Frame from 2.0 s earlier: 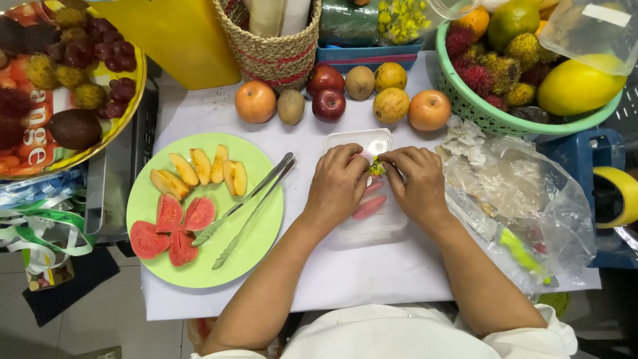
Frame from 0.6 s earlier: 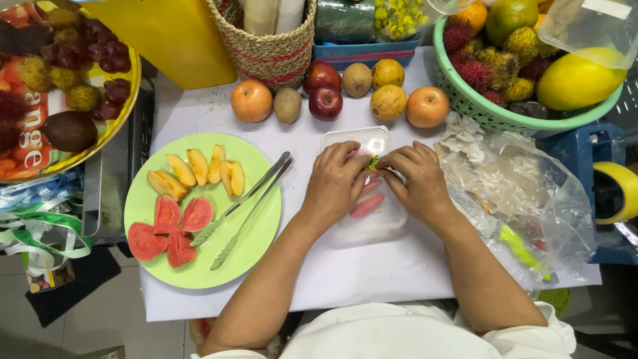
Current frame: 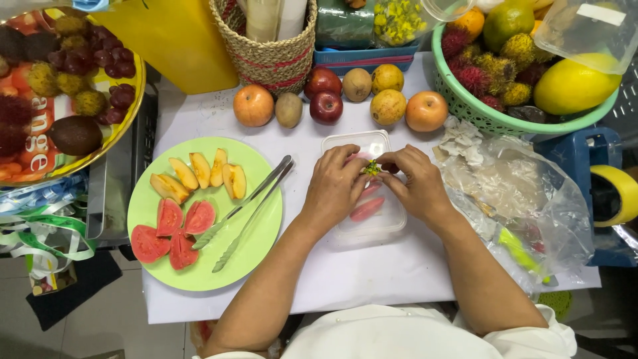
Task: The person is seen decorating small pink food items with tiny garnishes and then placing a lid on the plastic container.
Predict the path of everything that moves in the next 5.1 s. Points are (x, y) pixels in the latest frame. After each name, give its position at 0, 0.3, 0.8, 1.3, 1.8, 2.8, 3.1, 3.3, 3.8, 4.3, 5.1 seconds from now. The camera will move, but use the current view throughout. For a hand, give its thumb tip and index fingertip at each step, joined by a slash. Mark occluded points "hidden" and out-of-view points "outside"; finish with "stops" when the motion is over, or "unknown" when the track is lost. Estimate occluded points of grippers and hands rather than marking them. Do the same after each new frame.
right hand: (378, 174)/(379, 161) (387, 166)/(384, 161) (385, 174)/(383, 167) (384, 172)/(382, 170) (386, 174)/(381, 170) (379, 173)/(385, 168) (378, 171)/(382, 168) (378, 171)/(384, 169) (378, 174)/(381, 165) (378, 171)/(381, 165) (379, 170)/(385, 172)

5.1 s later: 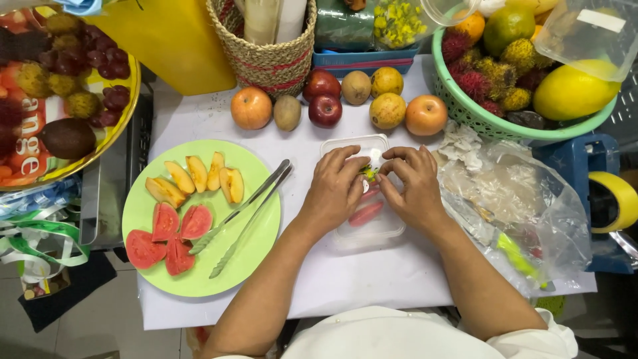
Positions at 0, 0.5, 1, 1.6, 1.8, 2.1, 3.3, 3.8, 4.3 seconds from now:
left hand: (358, 177)/(368, 161) (358, 183)/(357, 168) (358, 184)/(353, 175) (356, 181)/(364, 155) (358, 181)/(367, 160) (359, 182)/(368, 164) stops
right hand: (378, 174)/(384, 176) (376, 177)/(380, 173) (376, 175)/(368, 164) (377, 174)/(371, 161) (378, 175)/(376, 166) (377, 174)/(377, 166) (386, 170)/(387, 153) (480, 210)/(486, 172) (627, 225)/(633, 222)

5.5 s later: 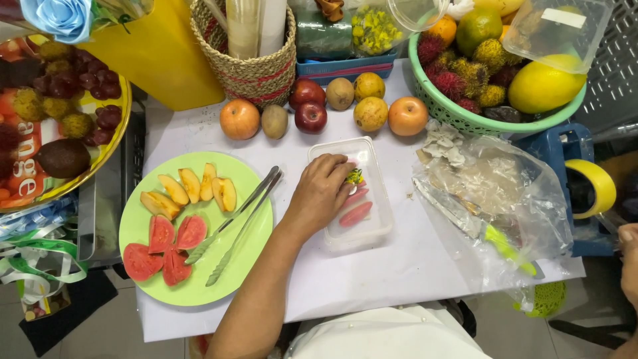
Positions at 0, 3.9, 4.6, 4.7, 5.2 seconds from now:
right hand: (623, 233)/(617, 235) (613, 252)/(606, 253) (610, 249)/(606, 256) (612, 250)/(609, 253) (614, 249)/(606, 261)

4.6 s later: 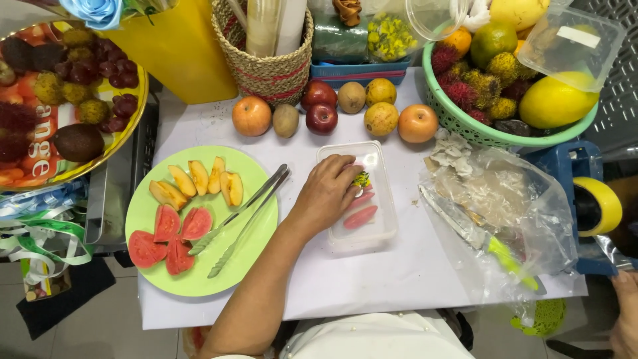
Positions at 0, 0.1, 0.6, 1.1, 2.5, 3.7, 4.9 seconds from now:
piece of clear tape: (620, 261) (620, 261) (622, 262) (622, 261) hidden (373, 181) (373, 179)
left hand: (356, 187)/(361, 170) (355, 187)/(361, 170) (356, 186)/(360, 171) (357, 186)/(361, 171) (358, 188)/(363, 168) (359, 174)/(364, 162) (369, 182)/(368, 184)

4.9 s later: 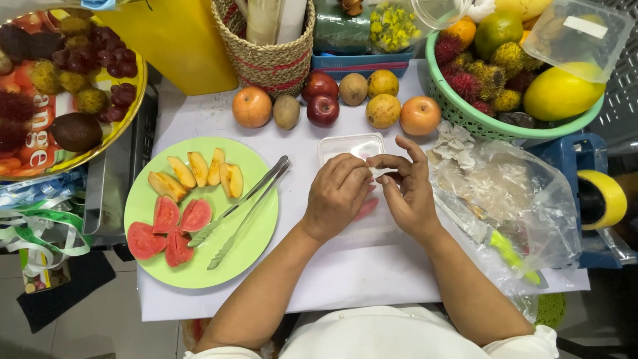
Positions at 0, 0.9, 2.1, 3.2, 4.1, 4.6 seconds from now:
right hand: (384, 178)/(399, 138) (391, 172)/(386, 163) (381, 177)/(377, 172) (389, 170)/(387, 169) (386, 175)/(384, 173) (384, 177)/(382, 175)

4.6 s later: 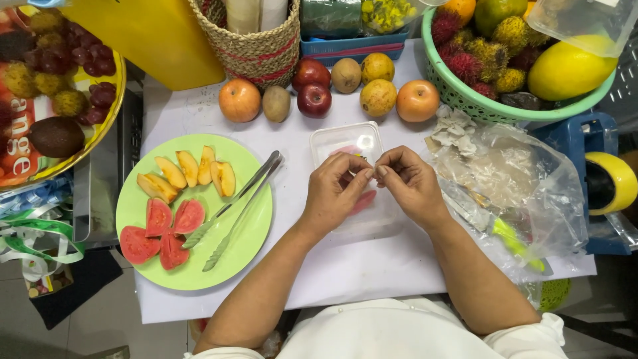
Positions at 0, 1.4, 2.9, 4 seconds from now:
left hand: (372, 170)/(371, 170) (366, 172)/(366, 179) (370, 175)/(368, 178) (362, 174)/(360, 178)

